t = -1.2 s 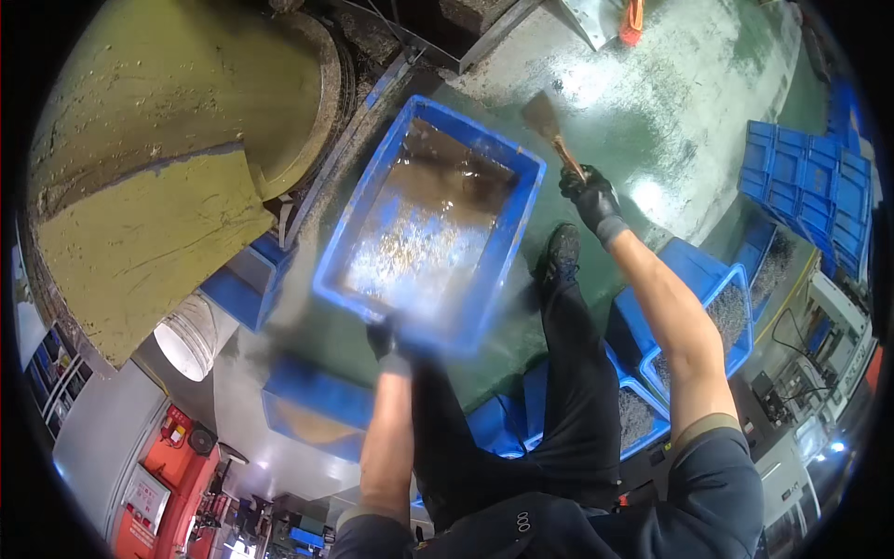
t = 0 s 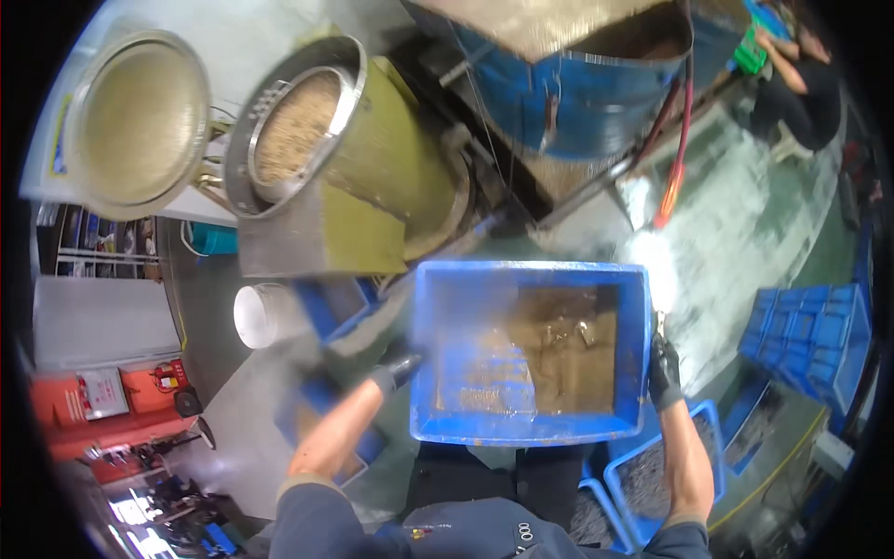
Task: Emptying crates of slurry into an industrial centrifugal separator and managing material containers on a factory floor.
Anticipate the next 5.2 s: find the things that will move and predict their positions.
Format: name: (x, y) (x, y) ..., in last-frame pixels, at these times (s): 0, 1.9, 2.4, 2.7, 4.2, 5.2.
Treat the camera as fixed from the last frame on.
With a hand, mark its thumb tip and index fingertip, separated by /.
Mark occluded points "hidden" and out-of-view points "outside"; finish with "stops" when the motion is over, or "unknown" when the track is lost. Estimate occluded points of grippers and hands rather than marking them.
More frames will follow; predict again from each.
blue plastic slurry crate: (531, 352) outside (232, 1) (227, 1) (183, 7) (180, 6)
wooden-handled metal scraper: (659, 326) hidden hidden hidden (419, 39) hidden
left hand: (428, 355)/(426, 335) outside unknown
right hand: (658, 337)/(645, 339) (379, 38)/(376, 30) (355, 26)/(351, 23) (353, 21)/(348, 19) (409, 64)/(413, 70) outside

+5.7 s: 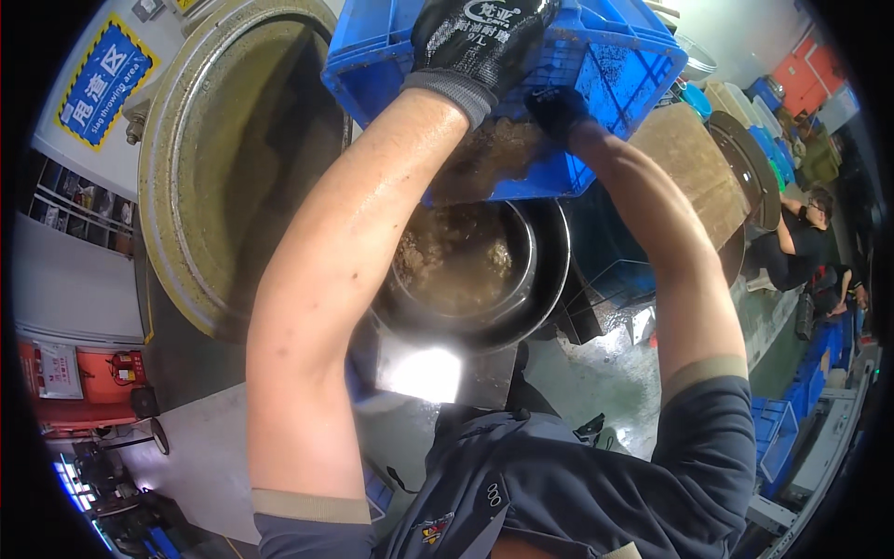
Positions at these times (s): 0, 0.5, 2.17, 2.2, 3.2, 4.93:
blue plastic slurry crate: (506, 91) (503, 84) (493, 102) (493, 105) (481, 107) hidden
left hand: (533, 9)/(537, 1) (504, 9)/(503, 2) (533, 6)/(508, 13) (532, 9)/(507, 16) (529, 24)/(513, 19) unknown
right hand: (532, 99)/(530, 100) (480, 140)/(477, 126) (542, 108)/(550, 104) (543, 108)/(552, 105) (540, 101)/(540, 101) (485, 104)/(494, 100)

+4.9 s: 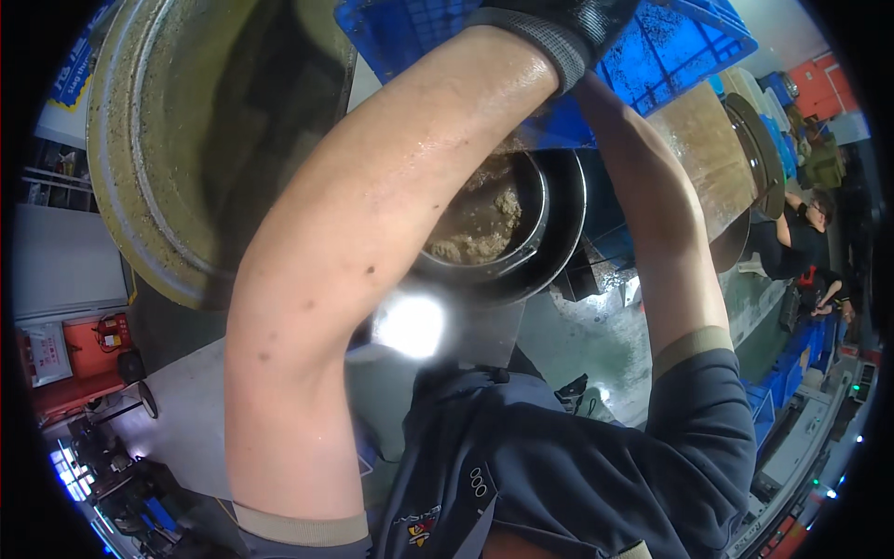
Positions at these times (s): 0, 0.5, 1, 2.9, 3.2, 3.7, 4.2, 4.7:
blue plastic slurry crate: hidden hidden (589, 43) (601, 45) (571, 50) (588, 51) (589, 50) (596, 56)
right hand: (535, 40)/(544, 37) (558, 42)/(554, 40) (485, 104)/(491, 92) (484, 65)/(478, 44) (461, 74)/(456, 59) (465, 155)/(458, 143) (514, 105)/(520, 105) (533, 121)/(530, 122)

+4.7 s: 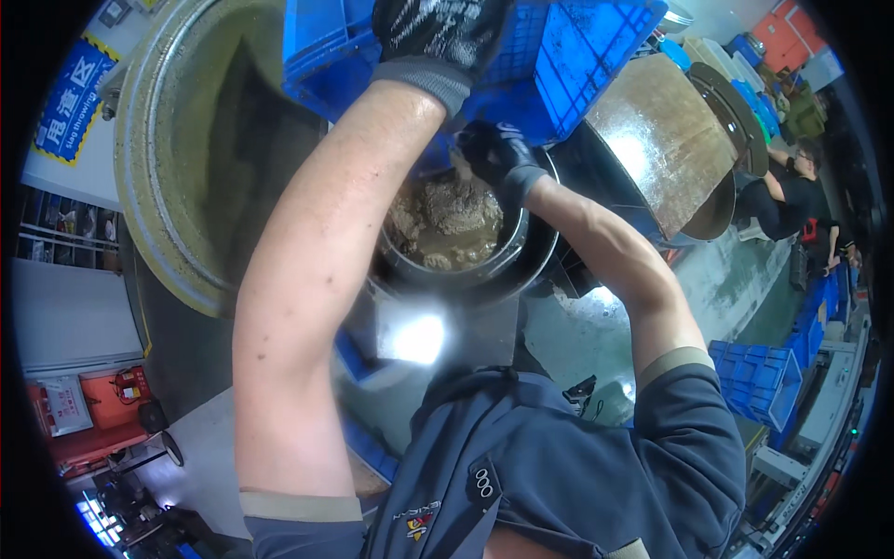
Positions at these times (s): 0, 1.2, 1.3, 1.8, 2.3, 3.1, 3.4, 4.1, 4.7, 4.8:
blue plastic slurry crate: (478, 59) (497, 43) (473, 41) (445, 41) (488, 29) (467, 41) (476, 41) (469, 54) (469, 66) (475, 62)
right hand: (466, 134)/(465, 136) (531, 72)/(529, 75) (520, 65)/(519, 69) (459, 66)/(462, 64) (419, 73)/(427, 76) (478, 150)/(488, 150) (550, 121)/(548, 129) (522, 136)/(520, 138) (548, 136)/(538, 145) (539, 135)/(527, 141)

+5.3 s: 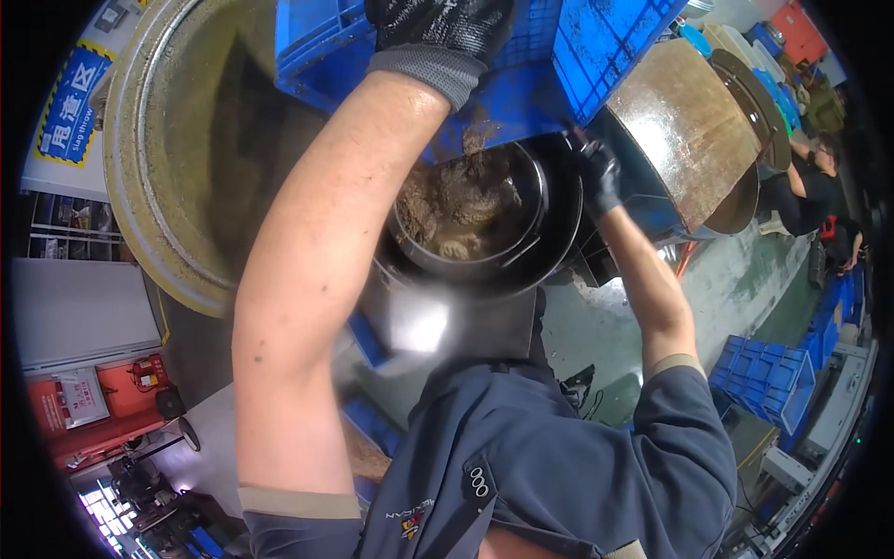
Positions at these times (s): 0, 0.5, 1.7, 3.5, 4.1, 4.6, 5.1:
blue plastic slurry crate: (482, 49) (482, 42) (467, 41) (482, 57) (448, 75) (464, 62) (440, 67)
wooden-handled metal scraper: (562, 123) (539, 149) hidden (502, 119) hidden hidden hidden
left hand: outside outside outside outside (476, 12)/outside (457, 11)/outside (459, 3)/outside
right hand: (574, 153)/(569, 140) (529, 196)/(534, 182) (470, 139)/(468, 134) (527, 120)/(512, 110) (527, 64)/(528, 57) (403, 79)/(400, 71) (419, 130)/(410, 123)

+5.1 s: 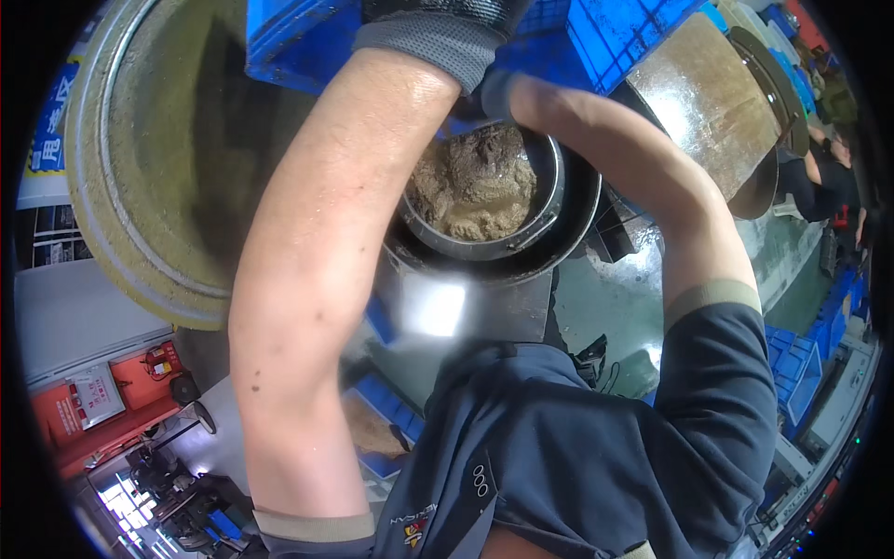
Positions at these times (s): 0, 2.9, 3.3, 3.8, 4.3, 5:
blue plastic slurry crate: (478, 28) (541, 26) (524, 27) (542, 14) outside outside
wooden-handled metal scraper: hidden (663, 138) outside outside (443, 16) outside
right hand: (442, 98)/(432, 90) (625, 194)/(604, 184) outside (459, 22)/(457, 20) (443, 63)/(436, 47) (484, 48)/(489, 27)

